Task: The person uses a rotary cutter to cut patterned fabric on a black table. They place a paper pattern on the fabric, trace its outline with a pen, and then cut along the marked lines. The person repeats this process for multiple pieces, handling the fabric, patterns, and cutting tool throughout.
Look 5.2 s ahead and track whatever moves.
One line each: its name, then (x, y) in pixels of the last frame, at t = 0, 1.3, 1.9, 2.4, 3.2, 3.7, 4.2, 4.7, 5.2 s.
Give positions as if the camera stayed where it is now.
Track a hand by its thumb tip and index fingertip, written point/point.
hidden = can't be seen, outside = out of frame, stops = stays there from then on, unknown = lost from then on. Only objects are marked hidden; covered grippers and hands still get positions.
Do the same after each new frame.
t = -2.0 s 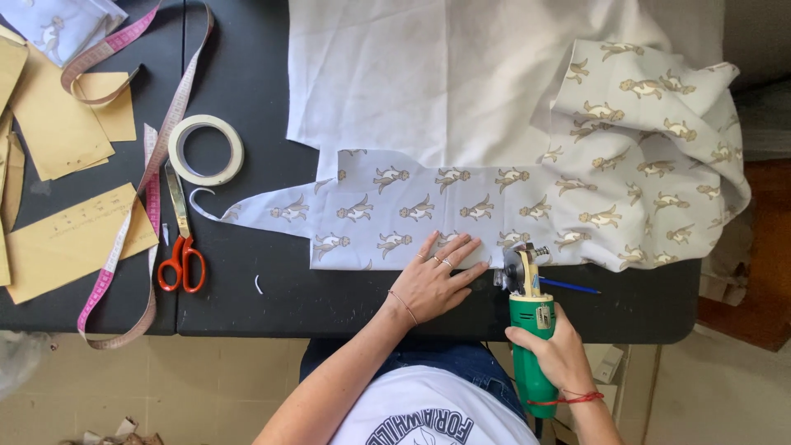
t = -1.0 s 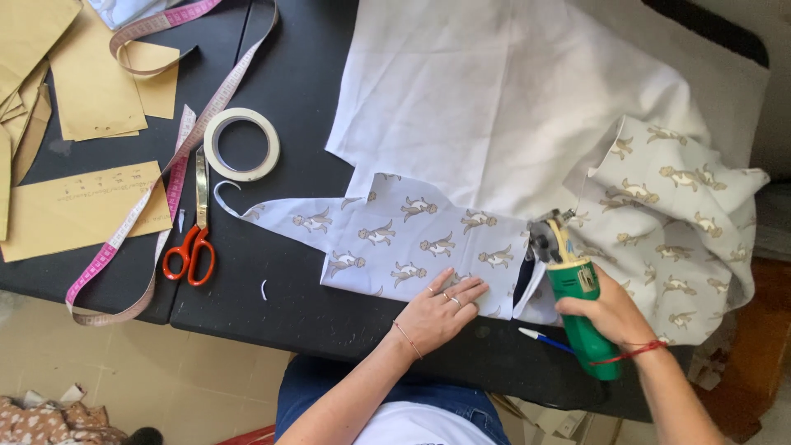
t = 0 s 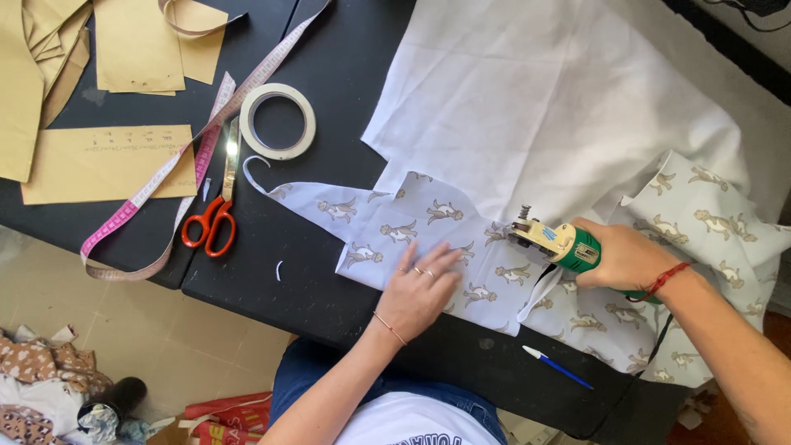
green electric rotary cutter: (575, 250) (509, 200) (482, 216) (433, 217) (418, 362) (383, 362) (395, 338) (407, 289) (389, 307)
left hand: (456, 282)/(459, 278) (432, 259)/(446, 257) (402, 251)/(410, 249) (369, 236)/(369, 223) (328, 280)/(337, 274) (330, 292)/(339, 282) (327, 289)/(333, 284) (328, 286)/(338, 281) (296, 252)/(304, 252)
right hand: (581, 285)/(563, 242) (535, 223)/(512, 198) (493, 253)/(475, 207) (433, 256)/(436, 212) (397, 385)/(417, 345) (361, 375)/(384, 354) (372, 354)/(394, 331) (386, 320)/(410, 273) (366, 331)/(387, 292)

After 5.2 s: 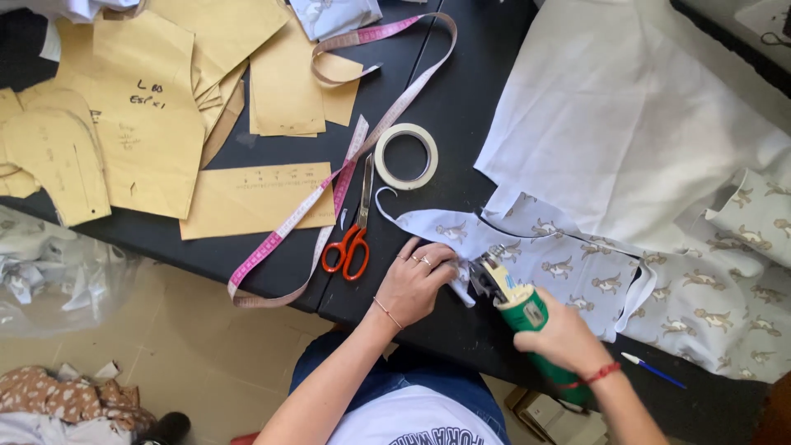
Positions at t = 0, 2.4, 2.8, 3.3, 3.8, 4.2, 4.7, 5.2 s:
green electric rotary cutter: (525, 315) hidden (485, 343) (641, 425) (703, 391) (726, 340) (727, 295) hidden
pointed animal-print fabric scrap: (441, 230) outside hidden hidden hidden hidden hidden hidden
curved animal-print fabric scrap: (531, 216) (531, 216) (531, 216) (531, 216) (599, 222) (568, 234) (424, 221) (0, 284)
left hand: (448, 270)/(454, 269) outside (107, 280)/(89, 261) (515, 245)/(515, 219) (589, 213)/(561, 220) (558, 230)/(538, 230) (410, 237)/(396, 247) (55, 279)/(3, 297)

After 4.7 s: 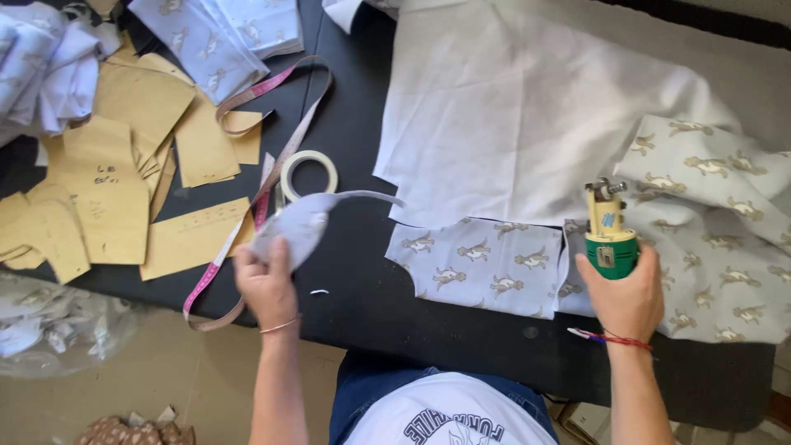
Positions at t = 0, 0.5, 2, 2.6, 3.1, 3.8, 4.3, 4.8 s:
green electric rotary cutter: (611, 247) hidden (498, 304) stops
blue and white pen: (593, 336) (593, 336) (603, 340) (547, 332) (415, 313) (370, 325) (379, 334) (322, 376)
roll of masking tape: (309, 176) (309, 176) (309, 176) (312, 177) (343, 292) (349, 318) (360, 317) (338, 282)
animal-print fabric garment piece: (480, 266) (480, 266) (396, 266) (325, 251) stops
curved animal-print fabric scrap: (294, 229) (3, 328) hidden hidden hidden hidden hidden hidden
left hand: (275, 243)/(267, 254) (40, 320)/(7, 338) (437, 277)/(426, 232) (303, 216)/(303, 196) (297, 297)/(301, 304) (320, 332)/(322, 331) (329, 334)/(328, 330) (325, 302)/(323, 305)

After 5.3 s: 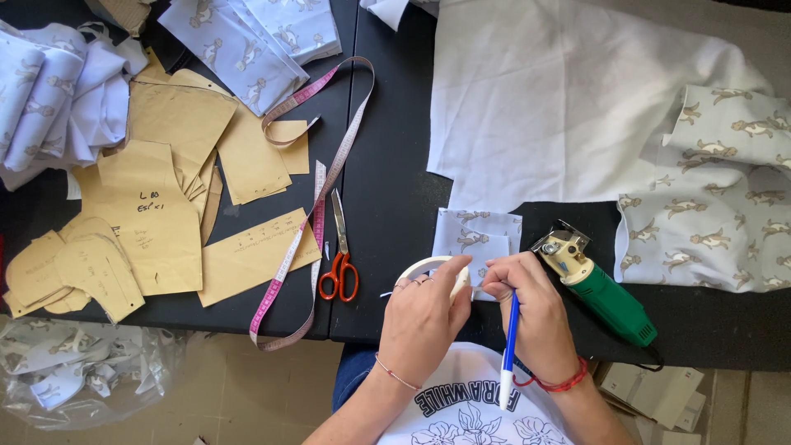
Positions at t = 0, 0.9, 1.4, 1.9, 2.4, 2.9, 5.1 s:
blue and white pen: (509, 349) (466, 260) (519, 282) (403, 277) (394, 289) (385, 272) (385, 272)
roll of masking tape: (433, 279) (359, 213) stops
large sheet of animal-print fabric: (606, 133) (606, 133) (606, 133) (606, 133) (606, 133) (606, 133) (606, 70)
animal-print fabric garment piece: (478, 241) (478, 241) (410, 262) outside outside outside hidden
left hand: (469, 286)/(465, 273) (402, 239)/(407, 219) (407, 250)/(396, 253) outside (124, 140)/(123, 139) (376, 238)/(379, 239) (432, 144)/(428, 141)
right hand: (494, 277)/(488, 289) (485, 257)/(489, 248) (487, 247)/(497, 253) (397, 258)/(406, 262) (425, 288)/(429, 281) (479, 271)/(483, 261) outside

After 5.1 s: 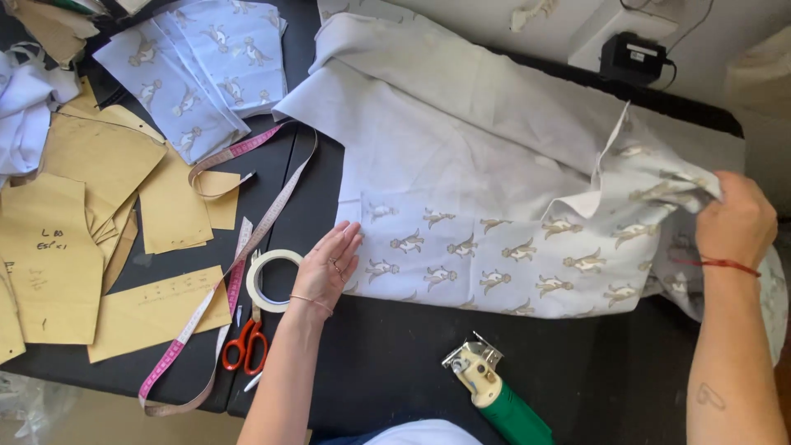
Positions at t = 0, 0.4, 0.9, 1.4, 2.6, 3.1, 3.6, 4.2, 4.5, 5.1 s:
blue and white pen: (253, 382) (253, 382) (253, 382) (253, 382) (227, 389) (318, 368) (471, 309) (498, 272) (547, 296) (573, 313)
large sheet of animal-print fabric: (519, 192) (510, 180) (503, 187) (498, 186) (374, 207) (374, 207) (374, 207) (374, 207) (494, 188) (506, 184)
tan paper pattern marked L: (47, 260) (47, 260) (47, 260) (47, 260) (47, 260) (85, 214) (388, 268) (415, 259) stops
left hand: (344, 233)/(348, 222) (359, 233)/(346, 213) (342, 260)/(328, 261) (452, 257)/(453, 229) (152, 320)/(142, 309) (130, 296)/(117, 279) (354, 294)/(361, 280) (360, 286)/(361, 259) (328, 278)/(313, 258) (321, 284)/(307, 280)
right hand: (732, 205)/(725, 173) (652, 180)/(669, 162) (518, 302)/(522, 280) (457, 250)/(463, 221) (281, 359)/(272, 361) (309, 337)/(313, 317) (466, 275)/(483, 257) (482, 259)/(497, 238) (517, 289)/(527, 277) (550, 301)/(551, 307)

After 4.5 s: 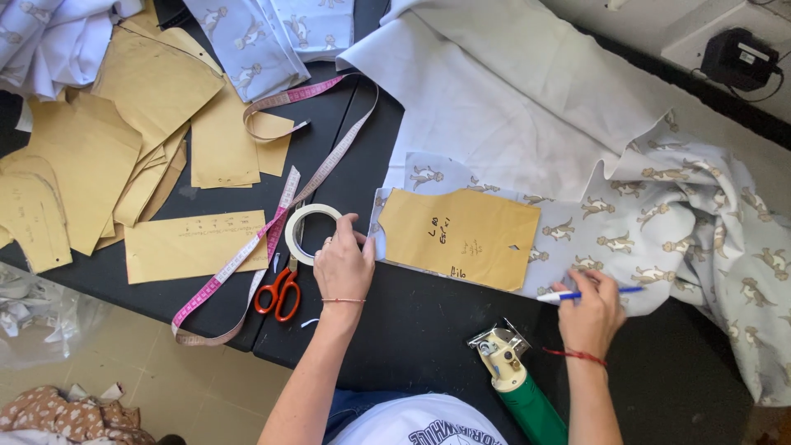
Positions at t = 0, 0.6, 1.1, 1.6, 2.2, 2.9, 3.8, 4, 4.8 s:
blue and white pen: (590, 293) (612, 315) (534, 295) (539, 296) (542, 294) (529, 194) (477, 196) (448, 190) (414, 200)
left hand: (369, 241)/(358, 219) (362, 246)/(349, 240) (394, 257)/(382, 253) (407, 258)/(398, 230) (447, 263)/(455, 250) (496, 270)/(497, 218) (456, 274)/(432, 209) (453, 273)/(427, 208) (448, 265)/(446, 240)
right hand: (555, 283)/(568, 271) (585, 299)/(586, 305) (511, 279)/(529, 265) (521, 281)/(542, 267) (521, 281)/(539, 264) (504, 195)/(505, 192) (455, 201)/(453, 197) (430, 198)/(428, 194) (405, 216)/(403, 210)

